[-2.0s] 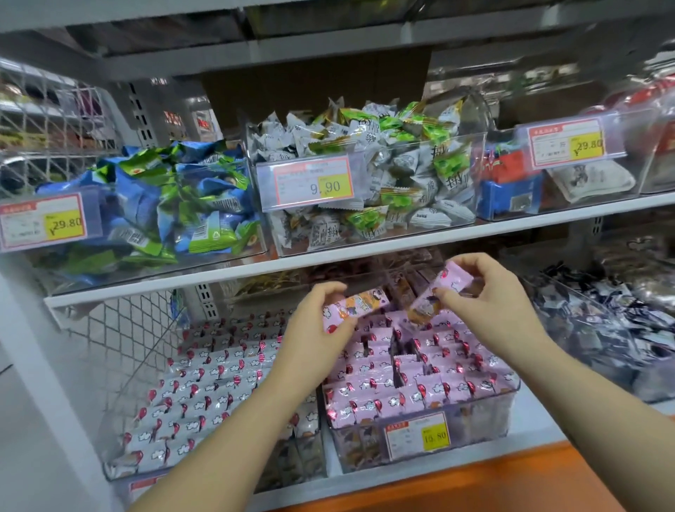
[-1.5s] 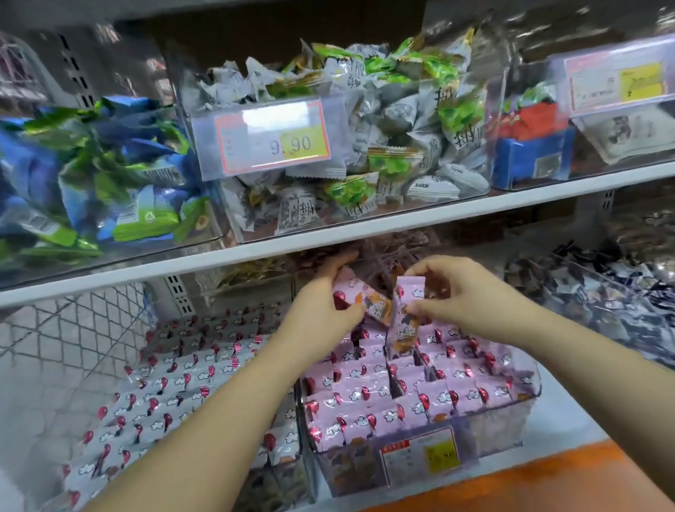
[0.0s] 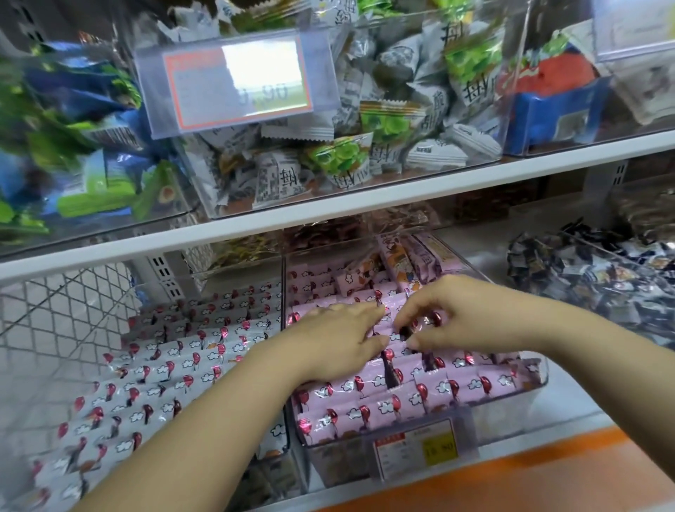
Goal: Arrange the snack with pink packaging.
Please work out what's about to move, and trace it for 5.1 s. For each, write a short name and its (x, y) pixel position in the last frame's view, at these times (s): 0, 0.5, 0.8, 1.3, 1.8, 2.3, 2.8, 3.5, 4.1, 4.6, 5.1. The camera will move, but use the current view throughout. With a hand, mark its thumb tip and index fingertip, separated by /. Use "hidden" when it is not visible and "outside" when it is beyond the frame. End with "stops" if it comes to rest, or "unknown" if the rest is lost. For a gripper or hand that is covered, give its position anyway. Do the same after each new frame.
pink snack packet: (359, 272) (359, 272) (359, 272) (359, 272) (359, 272) (364, 266) (375, 278) (398, 311) (421, 345) (390, 337) hidden
pink snack packet: (440, 254) (440, 254) (440, 254) (440, 254) (440, 254) (439, 253) (448, 253) (490, 280) (488, 287) (436, 279) (426, 306)
left hand: (387, 335)/(387, 300) (384, 322)/(378, 320) (377, 313)/(365, 319) (377, 320)/(376, 329) (376, 299)/(371, 283) (360, 277)/(369, 279) (368, 289)/(380, 267) (393, 305)/(400, 254) (435, 355)/(431, 345) (381, 318)/(389, 314) (384, 339)/(371, 346)
right hand: (401, 343)/(387, 325) (392, 364)/(403, 359) (388, 357)/(400, 359) (386, 340)/(422, 359) (443, 288)/(425, 265) (451, 279)/(439, 267) (464, 249)/(467, 252) (483, 269)/(516, 248) (484, 274)/(497, 246) (435, 263)/(440, 240) (418, 288)/(422, 275)

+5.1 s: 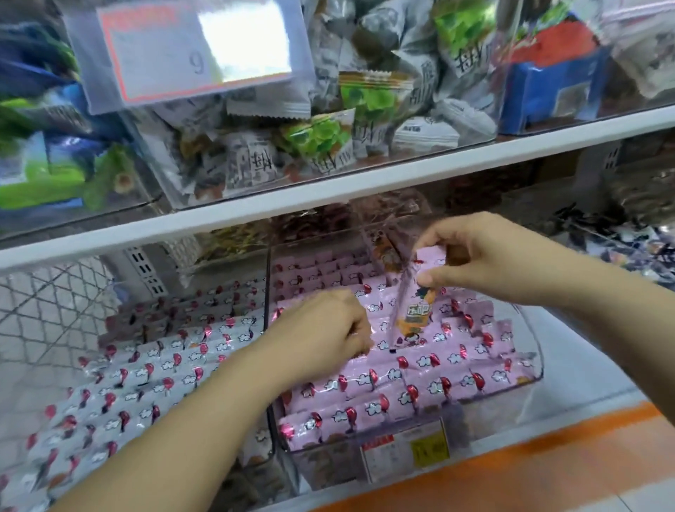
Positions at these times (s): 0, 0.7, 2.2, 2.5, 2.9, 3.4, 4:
pink snack packet: (418, 299) (406, 314) hidden hidden hidden hidden hidden
pink snack packet: (404, 245) (404, 245) (402, 276) (404, 250) (365, 279) (374, 288) (394, 300)
left hand: (375, 334)/(361, 341) (370, 303)/(375, 304) (363, 312)/(355, 322) (381, 308)/(367, 286) (353, 259)/(332, 237) (387, 274)/(373, 239) (395, 317)/(396, 320)
right hand: (409, 281)/(413, 266) (394, 296)/(396, 307) (399, 256)/(387, 234) (414, 230)/(410, 207) (397, 297)/(394, 274) (422, 295)/(435, 308) (431, 293)/(406, 302)

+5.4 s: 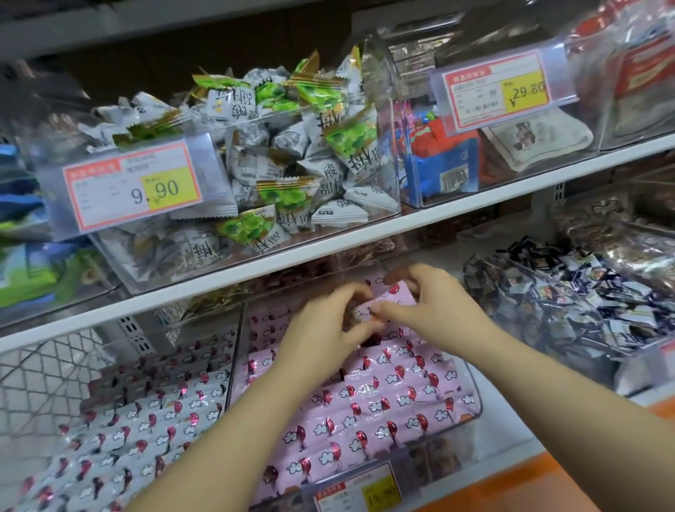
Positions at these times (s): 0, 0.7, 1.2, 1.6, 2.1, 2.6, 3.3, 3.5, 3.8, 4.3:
pink snack packet: (384, 303) (362, 326) hidden hidden hidden hidden hidden hidden hidden hidden
left hand: (387, 322)/(376, 297) (337, 340)/(338, 343) (395, 371)/(378, 323) (396, 347)/(373, 315) (440, 383)/(432, 337) (441, 385)/(439, 340) (433, 397)/(422, 340) (374, 457)/(362, 389) (378, 445)/(360, 379) (370, 437)/(366, 378)
right hand: (370, 301)/(386, 288) (359, 320)/(354, 303) (410, 308)/(392, 303) (417, 317)/(399, 305) (459, 383)/(442, 369) (442, 365)/(443, 370) (445, 366)/(434, 358) (388, 466)/(389, 420) (372, 431)/(357, 378) (385, 405)/(406, 384)

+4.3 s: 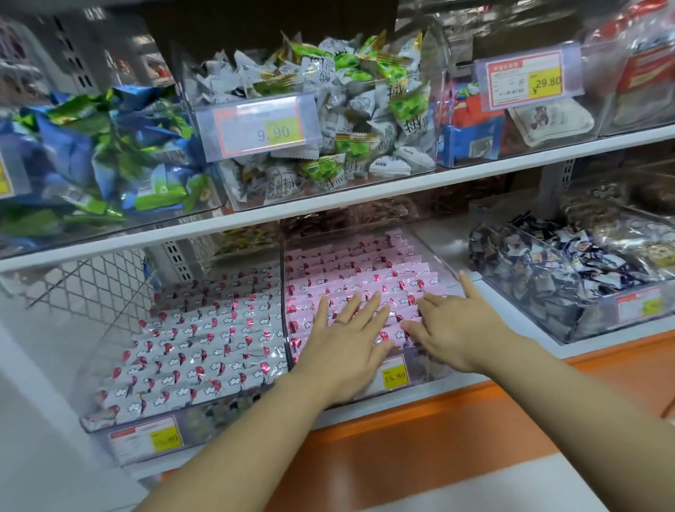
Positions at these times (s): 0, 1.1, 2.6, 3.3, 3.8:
left hand: (391, 336)/(388, 300) (384, 309)/(359, 271) (302, 263)/(314, 248) (304, 263)/(316, 248) (377, 323)/(365, 289)
right hand: (403, 317)/(417, 310) (376, 285)/(387, 272) (350, 257)/(356, 249) (360, 267)/(368, 253) (375, 331)/(364, 300)

